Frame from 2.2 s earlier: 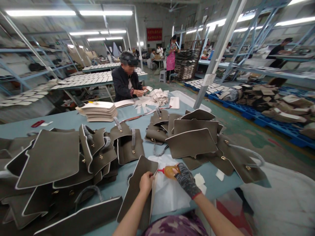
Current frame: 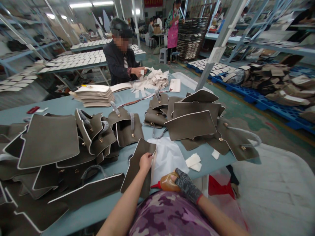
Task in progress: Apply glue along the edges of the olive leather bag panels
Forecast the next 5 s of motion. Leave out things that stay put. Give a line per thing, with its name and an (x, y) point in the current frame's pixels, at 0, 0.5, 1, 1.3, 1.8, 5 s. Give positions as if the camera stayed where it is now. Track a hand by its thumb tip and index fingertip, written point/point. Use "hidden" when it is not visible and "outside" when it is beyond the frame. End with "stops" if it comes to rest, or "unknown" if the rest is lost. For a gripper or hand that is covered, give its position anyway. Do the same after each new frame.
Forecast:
amber glue bottle with red nozzle: (169, 183) (171, 176) (172, 181) (182, 162) (176, 159) hidden
olive leather bag panel: (138, 167) (138, 167) (139, 167) (139, 167) (140, 167) (124, 123)
olive leather bag panel with handle: (156, 119) (156, 119) (156, 119) (156, 119) (156, 119) (147, 160)
left hand: (152, 157)/(152, 156) (152, 157)/(152, 155) (151, 157)/(152, 155) (151, 157)/(153, 156) (148, 160)/(151, 154) (153, 176)/(150, 165)
right hand: (173, 175)/(173, 173) (175, 169)/(175, 169) (174, 173)/(176, 173) (186, 161)/(181, 161) (179, 160)/(176, 160) unknown

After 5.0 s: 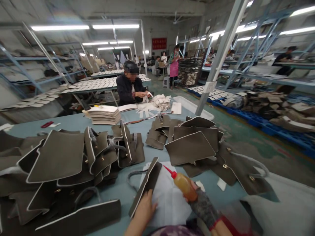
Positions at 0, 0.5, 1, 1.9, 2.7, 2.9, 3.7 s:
amber glue bottle with red nozzle: hidden (181, 188) (174, 180) (175, 177) hidden hidden (180, 199)
left hand: (152, 205)/(150, 192) (151, 187)/(151, 186) (149, 185)/(151, 187) stops

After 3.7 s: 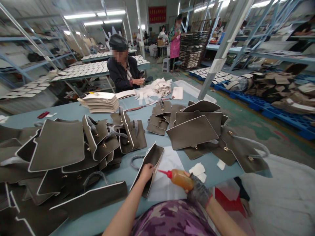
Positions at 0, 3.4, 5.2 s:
amber glue bottle with red nozzle: (182, 180) (184, 171) (172, 157)
olive leather bag panel with handle: (149, 167) (108, 129) (108, 129)
olive leather bag panel: (192, 132) (143, 153) (140, 160)
left hand: (153, 168)/(155, 170) (154, 165)/(153, 159) (151, 157)/(151, 159)
right hand: (188, 171)/(182, 174) (189, 172)/(187, 172) (175, 152)/(177, 153)

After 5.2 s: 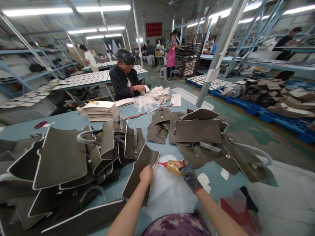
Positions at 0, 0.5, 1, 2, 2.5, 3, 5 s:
amber glue bottle with red nozzle: (175, 168) (173, 163) hidden hidden hidden (183, 179) hidden
olive leather bag panel: (141, 172) (141, 173) (141, 173) (141, 172) (141, 173) (140, 173) (87, 138)
left hand: (152, 168)/(152, 171) (152, 168)/(153, 171) (153, 169)/(153, 171) (153, 169)/(153, 171) (153, 169)/(153, 172) (151, 176)/(156, 168) (183, 126)/(186, 121)

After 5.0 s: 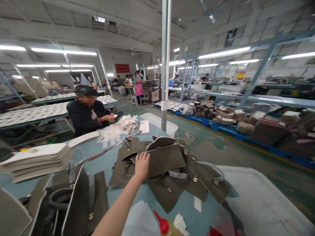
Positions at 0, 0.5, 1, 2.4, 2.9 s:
amber glue bottle with red nozzle: hidden (182, 230) outside hidden (142, 234)
olive leather bag panel: (160, 161) (147, 174) outside outside outside
left hand: (147, 163)/(149, 155) (135, 174)/(134, 178) outside outside outside

